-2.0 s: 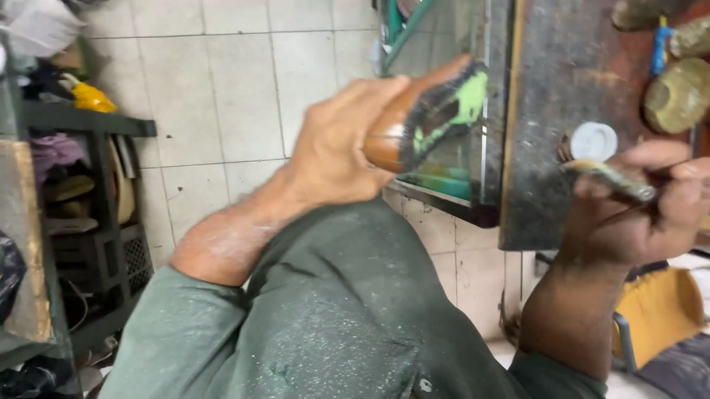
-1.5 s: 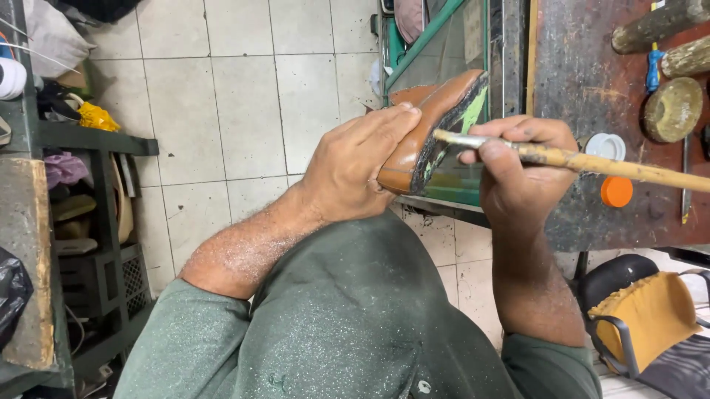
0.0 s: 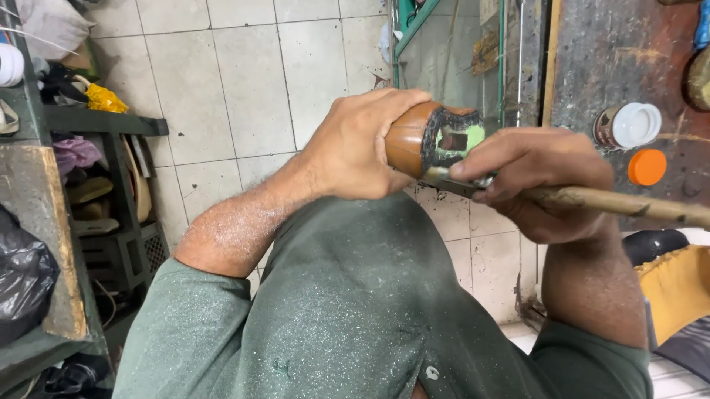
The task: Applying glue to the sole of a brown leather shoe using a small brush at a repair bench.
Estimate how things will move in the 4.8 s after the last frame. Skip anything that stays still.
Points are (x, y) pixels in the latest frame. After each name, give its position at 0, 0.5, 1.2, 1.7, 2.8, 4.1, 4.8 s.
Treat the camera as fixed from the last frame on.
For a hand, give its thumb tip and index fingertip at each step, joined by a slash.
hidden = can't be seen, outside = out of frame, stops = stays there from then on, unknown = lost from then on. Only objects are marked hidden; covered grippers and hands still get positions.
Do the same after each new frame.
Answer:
brown leather shoe with green and black underside: (435, 139) (447, 134) (463, 109) (452, 114) (415, 144) outside (593, 13)
long wooden-handled glue brush: (577, 197) (581, 156) (602, 182) (597, 168) (555, 138) outside outside
left hand: (414, 174)/(432, 101) (430, 175)/(429, 93) (415, 178)/(414, 124) (406, 167)/(409, 124) (395, 179)/(414, 107) (472, 61)/outside (522, 76)/(543, 6)
right hand: (487, 189)/(489, 195) (480, 163)/(512, 148) (503, 139)/(530, 145) (501, 130)/(528, 135) (460, 156)/(481, 145) (682, 94)/(709, 99) (585, 67)/(617, 63)

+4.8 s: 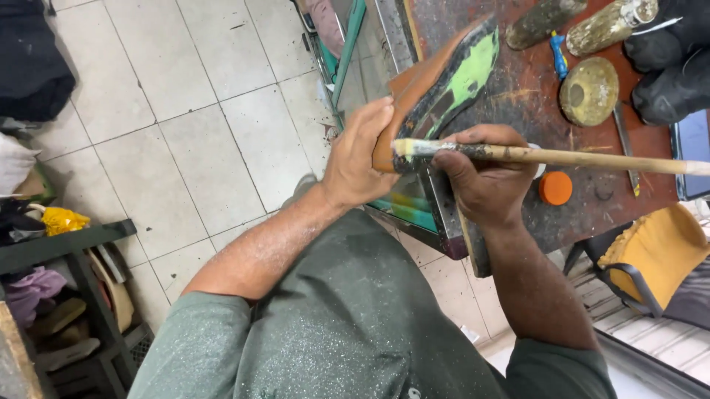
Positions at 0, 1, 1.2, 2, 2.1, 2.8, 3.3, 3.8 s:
brown leather shoe with green and black underside: (440, 94) (399, 95) (397, 94) (393, 92) (394, 89) (405, 89) (418, 88) (302, 15)
long wooden-handled glue brush: (555, 157) (615, 100) (625, 70) (583, 71) (596, 78) (482, 134) (504, 192) (370, 189)
left hand: (407, 149)/(393, 103) (349, 155)/(327, 98) (348, 155)/(324, 95) (350, 148)/(323, 96) (350, 151)/(320, 91) (360, 160)/(340, 97) (354, 155)/(358, 82) (246, 52)/(263, 23)
right hand: (444, 147)/(470, 137) (489, 66)/(498, 63) (485, 74)/(493, 72) (461, 68)/(472, 69) (483, 53)/(490, 59) (383, 127)/(395, 124) (405, 207)/(410, 203) (305, 157)/(311, 165)

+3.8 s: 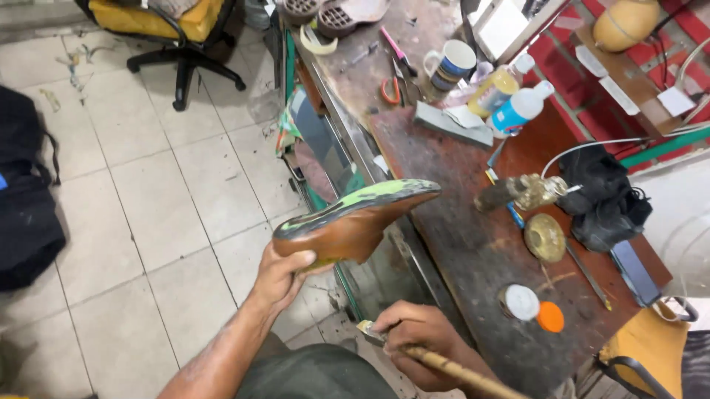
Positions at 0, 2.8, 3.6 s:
long wooden-handled glue brush: (446, 366) (167, 144) (203, 249)
left hand: (313, 254)/(317, 226) outside outside
right hand: (387, 343)/(390, 348) (157, 115)/(151, 116) (206, 219)/(193, 229)

